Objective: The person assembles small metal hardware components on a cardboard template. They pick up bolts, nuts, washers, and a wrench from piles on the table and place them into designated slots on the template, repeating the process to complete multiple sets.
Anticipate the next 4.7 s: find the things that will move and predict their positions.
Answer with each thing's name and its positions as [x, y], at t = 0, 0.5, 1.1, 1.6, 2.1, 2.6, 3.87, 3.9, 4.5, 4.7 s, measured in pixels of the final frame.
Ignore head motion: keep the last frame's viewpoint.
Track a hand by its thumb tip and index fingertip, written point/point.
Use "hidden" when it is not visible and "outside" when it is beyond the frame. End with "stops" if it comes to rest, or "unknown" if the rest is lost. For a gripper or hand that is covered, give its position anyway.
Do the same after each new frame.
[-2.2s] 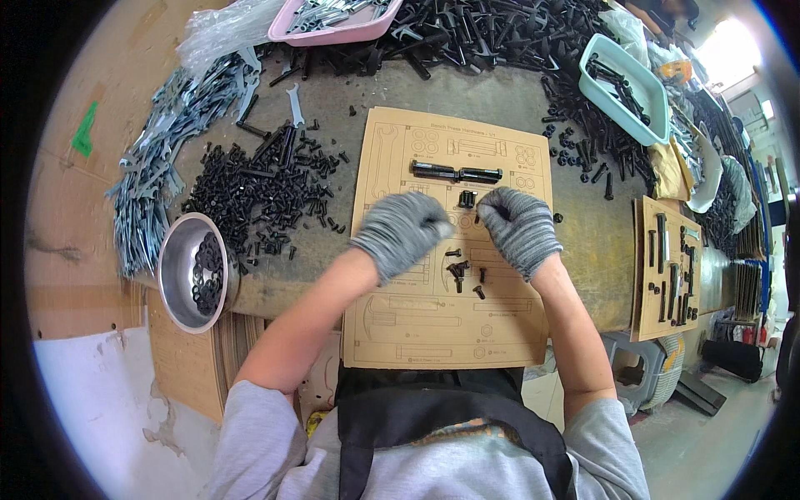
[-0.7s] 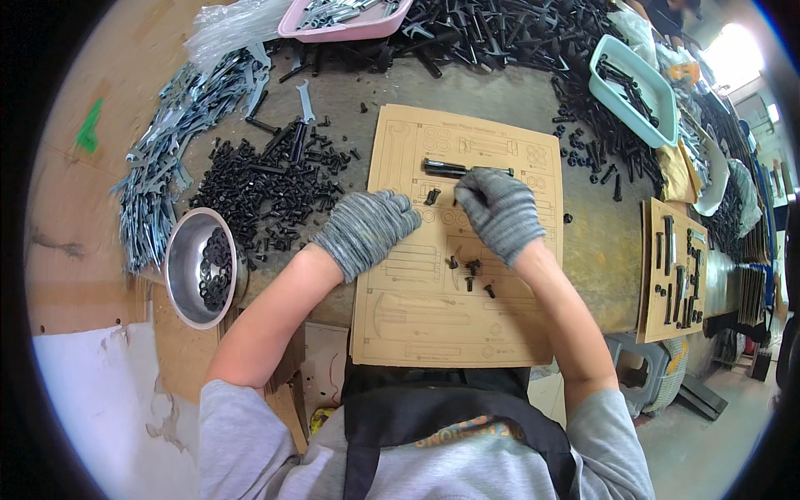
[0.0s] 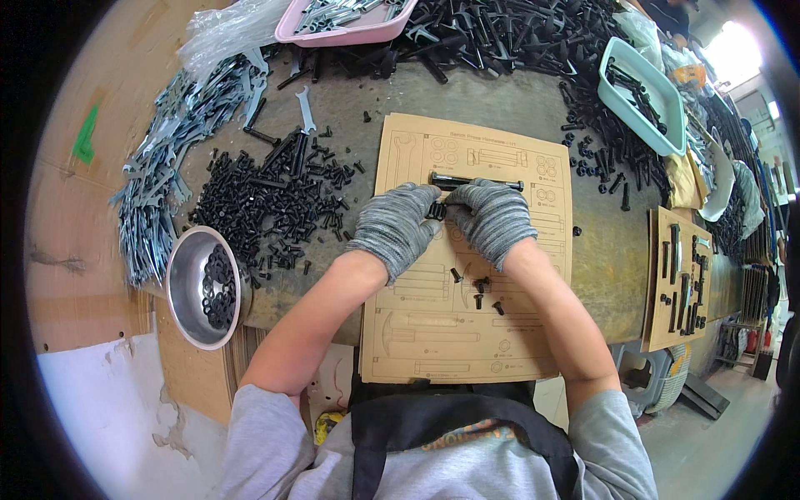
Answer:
silver open-ended wrench: [306, 110] [306, 110] [306, 110] [306, 110] [316, 104] [309, 105] [404, 167] [403, 172] stops
handful of short black screws: [480, 289] [480, 289] [480, 289] [333, 195] hidden hidden hidden hidden hidden hidden
left hand: [437, 219]/[431, 195] [435, 216]/[436, 197] [381, 304]/[379, 277] [260, 220]/[264, 199] [280, 107]/[255, 101] [259, 92]/[254, 92] [403, 183]/[408, 182] [401, 185]/[405, 183] [413, 210]/[387, 199] [411, 209]/[390, 206]
right hand: [454, 207]/[456, 203] [453, 208]/[455, 201] [470, 307]/[484, 273] [336, 201]/[337, 185] [320, 107]/[340, 100] [321, 103]/[327, 99] [424, 130]/[415, 114] [423, 131]/[414, 116] [415, 134]/[410, 132] [410, 139]/[408, 137]

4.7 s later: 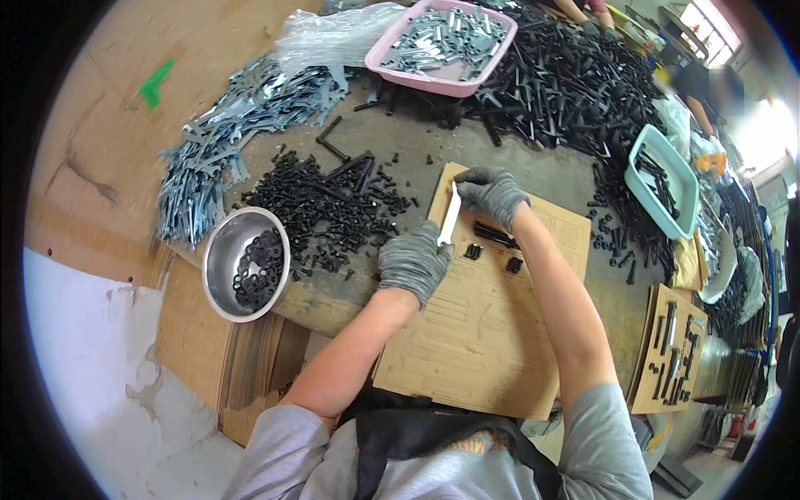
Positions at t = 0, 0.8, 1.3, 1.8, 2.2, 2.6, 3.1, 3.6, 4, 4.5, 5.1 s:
long black bolt: hidden hidden [524, 240] [562, 285] [560, 288] [561, 282] stops
long black bolt: hidden hidden [347, 131] [558, 267] [553, 279] stops
black hex bolt: hidden hidden hidden hidden hidden hidden [356, 154] [506, 233] [562, 307] [552, 303] [555, 303]
left hand: [449, 247]/[432, 241] [347, 168]/[340, 160] [346, 141]/[335, 129] [545, 264]/[546, 259] [541, 281]/[539, 264] [539, 285]/[540, 271] [357, 162]/[343, 150] [490, 233]/[493, 221] [550, 312]/[553, 290] [520, 298]/[519, 289] [370, 186]/[358, 171]
right hand: [460, 188]/[458, 186] [366, 166]/[358, 159] [531, 253]/[535, 244] [562, 292]/[570, 282] [566, 295]/[575, 286] [565, 291]/[574, 280] [588, 314]/[593, 304] [592, 320]/[595, 311] [560, 314]/[567, 301] [565, 312]/[571, 304] [584, 302]/[585, 294]

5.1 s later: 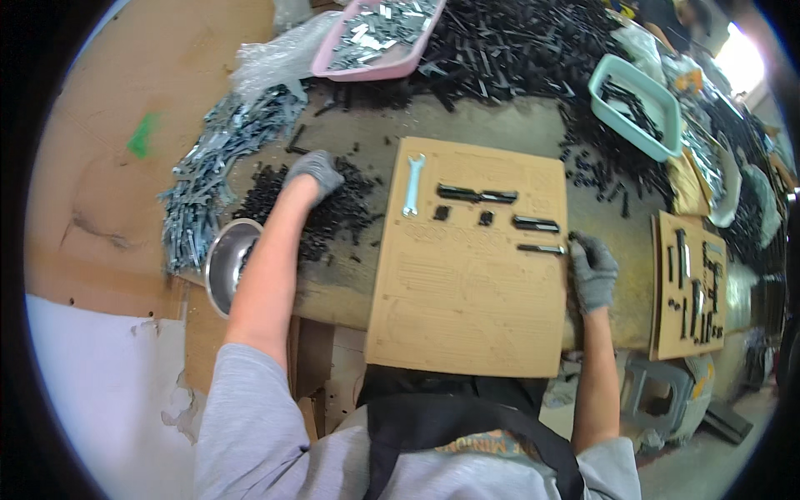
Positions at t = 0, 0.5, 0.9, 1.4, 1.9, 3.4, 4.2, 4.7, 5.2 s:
black hex bolt: hidden [441, 333] [435, 355] stops
black T-shaped anchor bolt: hidden hidden hidden hidden hidden hidden hidden [470, 210] [462, 268]
black T-shaped anchor bolt: hidden hidden hidden hidden hidden hidden [527, 102] [484, 232] [475, 326]
left hand: [340, 181]/[328, 170] [420, 339]/[425, 323] [416, 367]/[416, 346] [416, 344]/[408, 315] [369, 63]/[358, 55] [421, 214]/[416, 202] [390, 212]/[386, 204] [492, 223]/[501, 233] [471, 292]/[472, 293]
right hand: [576, 244]/[577, 236] [504, 325]/[505, 310] [459, 362]/[459, 350] [492, 331]/[495, 312] [583, 262]/[584, 259] [565, 176]/[565, 174] [532, 107]/[539, 108] [487, 296]/[493, 259] [525, 315]/[518, 302]

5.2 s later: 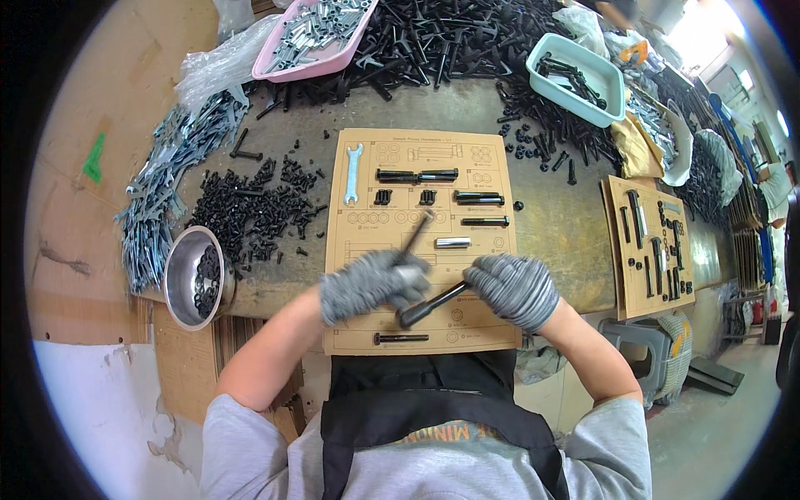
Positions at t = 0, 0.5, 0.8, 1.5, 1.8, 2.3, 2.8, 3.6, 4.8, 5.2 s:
black T-shaped anchor bolt: [410, 246] [376, 318] [381, 311] stops
black T-shaped anchor bolt: [431, 304] [448, 266] [448, 266] [447, 257] stops
bunch of black washers: hidden hidden hidden hidden hidden hidden [189, 270] [387, 148] [399, 155] [400, 155]
left hand: [421, 268]/[424, 271] [396, 305]/[404, 334] [330, 293]/[333, 289] [346, 332]/[346, 299] [268, 284]/[266, 265] [220, 265]/[217, 256] [187, 248]/[191, 244] [371, 140]/[369, 142] [225, 191]/[216, 188] [255, 186]/[245, 169]
right hand: [480, 287]/[471, 275] [430, 316]/[418, 295] [421, 317]/[422, 305] [489, 264]/[484, 253] [515, 254]/[518, 233] [554, 231]/[552, 226] [542, 233]/[542, 228] [432, 157]/[429, 152] [420, 158]/[409, 149] [410, 159]/[414, 151]

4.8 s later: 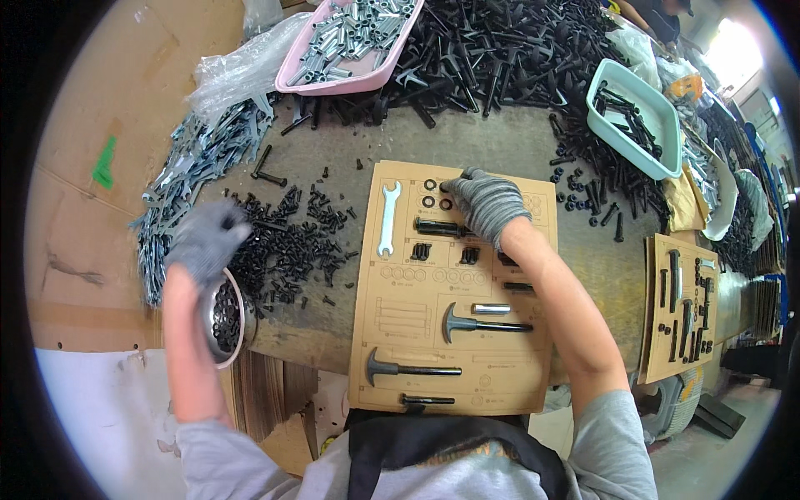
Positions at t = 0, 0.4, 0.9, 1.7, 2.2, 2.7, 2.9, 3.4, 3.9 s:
bunch of dark flat washers: hidden hidden hidden hidden hidden hidden hidden [226, 295] [414, 287]
left hand: [242, 230]/[233, 225] [276, 230]/[264, 207] [422, 199]/[422, 185] [398, 188]/[402, 172] [313, 318]/[306, 295] [247, 296]/[242, 284] [252, 290]/[243, 278] [224, 291]/[225, 293] [408, 290]/[406, 281]
right hand: [461, 200]/[450, 187] [450, 201]/[455, 191] [444, 199]/[448, 193] [469, 178]/[471, 176] [580, 268]/[577, 264] [559, 285]/[557, 275] [553, 286]/[551, 278] [556, 295]/[553, 286] [413, 301]/[414, 280]

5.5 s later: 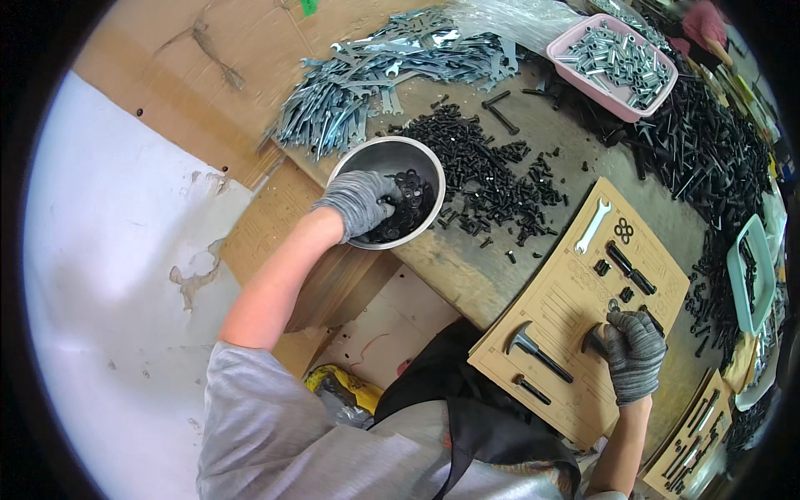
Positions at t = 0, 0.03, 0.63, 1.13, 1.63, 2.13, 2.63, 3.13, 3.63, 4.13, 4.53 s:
left hand: [387, 213]/[391, 201] [387, 215]/[391, 203] [375, 293]/[372, 294] [450, 360]/[437, 366] [594, 306]/[600, 296] [582, 302]/[589, 293] [587, 307]/[591, 294] [594, 314]/[598, 300] [594, 300]/[600, 290] [468, 245]/[453, 238] [476, 240]/[461, 240]
right hand: [609, 329]/[614, 319] [608, 329]/[612, 319] [627, 379]/[630, 377] [615, 332]/[624, 319] [611, 329]/[617, 314] [600, 326]/[607, 304] [611, 335]/[618, 318] [617, 334]/[623, 316] [675, 332]/[686, 317] [748, 332]/[748, 334] [752, 330]/[752, 335]

